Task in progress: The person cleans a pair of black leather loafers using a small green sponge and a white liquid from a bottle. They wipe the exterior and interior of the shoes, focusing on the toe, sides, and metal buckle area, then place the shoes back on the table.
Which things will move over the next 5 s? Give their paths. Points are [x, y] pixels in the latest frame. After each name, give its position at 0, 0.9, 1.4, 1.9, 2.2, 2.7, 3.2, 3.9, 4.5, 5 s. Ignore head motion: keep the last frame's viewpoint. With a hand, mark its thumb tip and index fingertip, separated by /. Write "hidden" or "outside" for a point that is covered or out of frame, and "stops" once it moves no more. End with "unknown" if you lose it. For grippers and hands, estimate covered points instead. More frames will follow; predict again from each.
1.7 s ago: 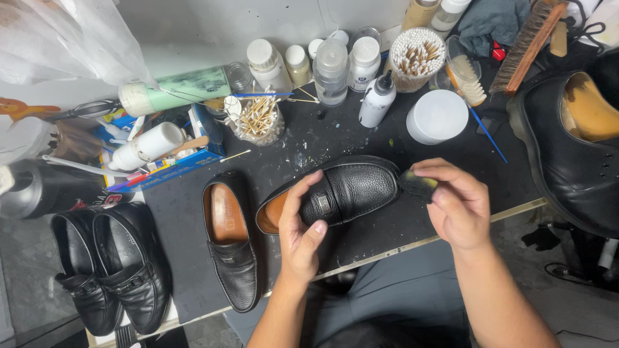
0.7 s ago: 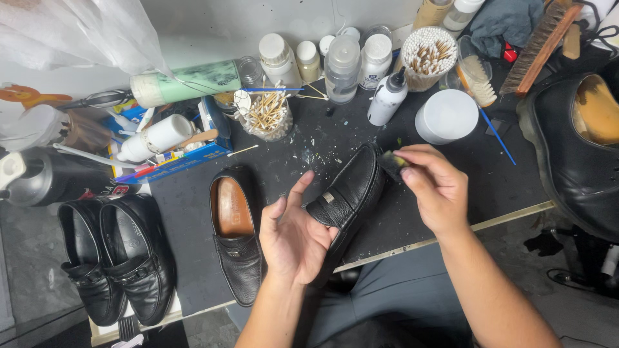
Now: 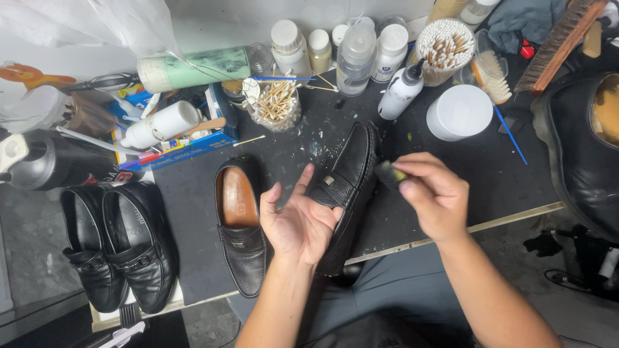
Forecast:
black leather loafer with tan lining: [343, 193] [339, 187] [338, 188] [334, 178] [329, 178] [332, 183] [352, 207] [368, 203] [374, 211] [377, 210]
small green sponge, stained black: [391, 175] [351, 216] [341, 248] [344, 222] [330, 246] [441, 164] [437, 171] [463, 169] [455, 189] [450, 189]
left hand: [275, 182]/[316, 163] [271, 181]/[316, 166] [272, 176]/[313, 159] [270, 176]/[312, 151] [264, 176]/[305, 151] [259, 193]/[290, 144] [317, 228]/[332, 160] [348, 238]/[345, 164] [359, 252]/[348, 170] [366, 259]/[353, 172]
right hand: [403, 183]/[397, 168] [359, 224]/[361, 215] [350, 252]/[347, 245] [350, 227]/[351, 220] [340, 249]/[337, 244] [449, 174]/[450, 162] [459, 174]/[453, 161] [483, 172]/[477, 162] [463, 188]/[456, 187] [458, 184]/[448, 185]

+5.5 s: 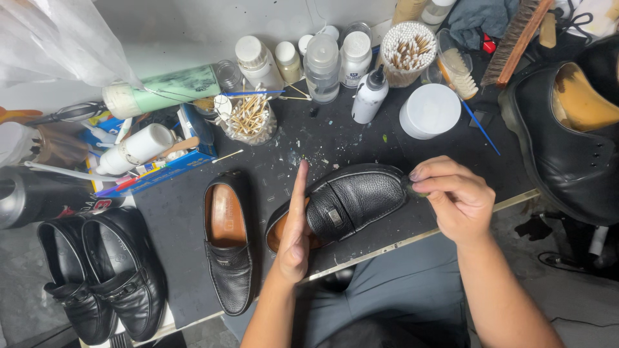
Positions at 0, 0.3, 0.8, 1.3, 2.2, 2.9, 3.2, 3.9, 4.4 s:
black leather loafer with tan lining: [337, 209] [342, 200] [326, 212] [319, 213] [319, 209] [315, 210] [310, 212] [314, 213] [321, 214]
small green sponge, stained black: [416, 186] [401, 180] [364, 157] [333, 207] [333, 186] [325, 195] [320, 266] [326, 288] [324, 286]
left hand: [294, 250]/[304, 166] [275, 237]/[305, 168] [233, 208]/[296, 175] [234, 201]/[296, 172] [247, 202]/[297, 168] [255, 208]/[291, 173] [256, 208]/[287, 175] [260, 217]/[287, 177] [275, 218]/[296, 172]
right hand: [419, 186]/[419, 186] [407, 180]/[407, 179] [370, 164]/[370, 147] [338, 211]/[335, 201] [339, 188]/[340, 181] [332, 197]/[332, 194] [325, 263]/[325, 261] [332, 291]/[328, 287] [332, 288]/[326, 283]

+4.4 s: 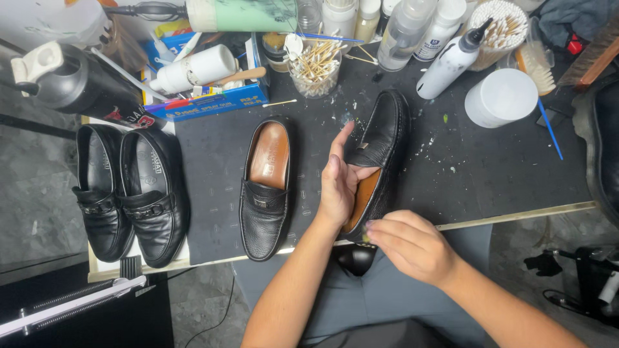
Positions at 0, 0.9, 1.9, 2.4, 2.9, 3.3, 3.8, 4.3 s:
black leather loafer with tan lining: [375, 164] [382, 162] [395, 165] [407, 165] [405, 165] [407, 151] [407, 145] [412, 145]
small green sponge, stained black: [368, 234] [393, 179] [389, 242] [401, 245] [397, 247] [414, 229] [438, 215] [447, 210]
left hand: [333, 154]/[352, 121] [338, 156]/[358, 121] [352, 149]/[380, 128] [382, 146]/[393, 130] [385, 145]/[395, 128] [384, 129]/[399, 116] [390, 127]/[399, 109] [427, 137]/[399, 98]
right hand: [374, 239]/[373, 231] [398, 185]/[401, 178] [398, 242]/[396, 238] [407, 250]/[408, 244] [402, 255]/[404, 249] [420, 236]/[420, 233] [441, 218]/[448, 216] [449, 207]/[454, 207]

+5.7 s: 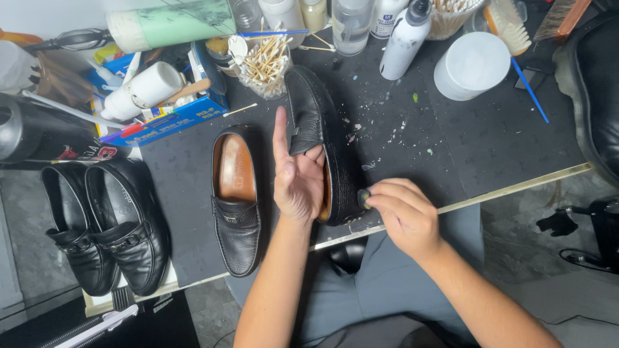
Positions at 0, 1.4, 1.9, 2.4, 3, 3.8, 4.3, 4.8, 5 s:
black leather loafer with tan lining: [322, 145] [340, 172] [343, 183] [335, 190] [347, 186] [355, 181] [352, 164] [348, 166] [348, 167]
small green sponge, stained black: [365, 198] [362, 142] [362, 166] [349, 175] [373, 148] [410, 142] [397, 152] [399, 138] [397, 138]
left hand: [293, 167]/[281, 110] [237, 206]/[296, 134] [233, 209]/[307, 142] [234, 178]/[308, 135] [243, 188]/[320, 142] [373, 259]/[356, 148] [374, 203]/[362, 124] [361, 141]/[351, 113] [365, 147]/[351, 115]
right hand: [370, 201]/[372, 196] [371, 145]/[371, 139] [372, 170]/[371, 166] [358, 179]/[357, 174] [381, 153]/[383, 148] [418, 149]/[423, 144] [401, 166]/[403, 154] [397, 152]/[399, 132] [398, 149]/[397, 131]

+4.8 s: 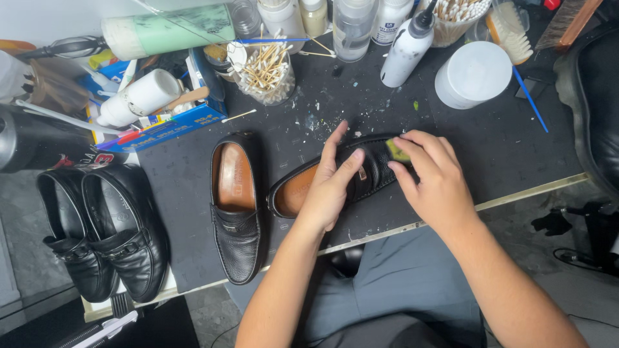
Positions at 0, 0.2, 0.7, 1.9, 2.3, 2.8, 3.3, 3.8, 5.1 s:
small green sponge, stained black: [398, 150] [396, 150] [405, 153] [396, 153] [387, 160] [372, 194] [356, 158] [399, 163] [420, 149]
left hand: [360, 153]/[349, 123] [364, 159]/[349, 125] [362, 160]/[348, 125] [366, 185]/[327, 134] [363, 189]/[326, 135] [357, 174]/[326, 131] [362, 176]/[335, 130] [358, 166]/[331, 124] [355, 154]/[335, 122]
right hand: [396, 164]/[398, 144] [396, 161]/[395, 143] [407, 165]/[406, 153] [400, 162]/[399, 154] [393, 166]/[389, 158] [381, 206]/[379, 197] [369, 168]/[362, 157] [406, 180]/[400, 164] [429, 155]/[427, 148]

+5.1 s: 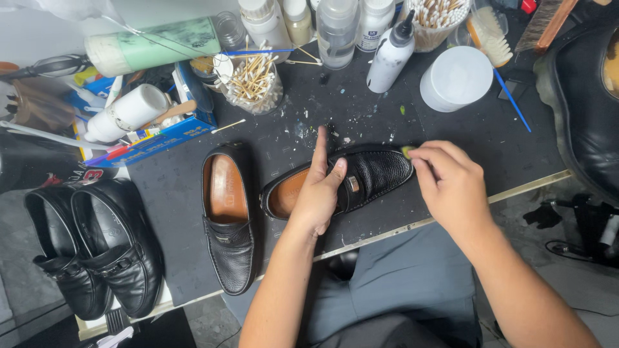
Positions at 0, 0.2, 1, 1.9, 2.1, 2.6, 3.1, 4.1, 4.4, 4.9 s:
black leather loafer with tan lining: [340, 184] [341, 183] [340, 182] [338, 185] [341, 191] [350, 174] [346, 161] [334, 138] [341, 135] [347, 127]
small green sponge, stained black: [408, 152] [411, 175] [402, 181] [395, 169] [401, 162] [399, 158] [353, 200] [335, 220] [361, 207] [374, 211]
left hand: [345, 159]/[324, 127] [344, 158]/[324, 128] [307, 173]/[285, 140] [305, 249]/[242, 210] [313, 261]/[256, 221] [344, 205]/[359, 190] [347, 182]/[353, 166] [349, 147]/[337, 133] [354, 136]/[341, 123] [359, 122]/[338, 108]
right hand: [417, 158]/[415, 151] [420, 181]/[418, 173] [402, 193]/[403, 185] [405, 174]/[405, 168] [406, 166]/[403, 148] [395, 169]/[404, 149] [353, 204]/[354, 189] [338, 224]/[338, 219] [371, 210]/[371, 206] [372, 215]/[378, 211]

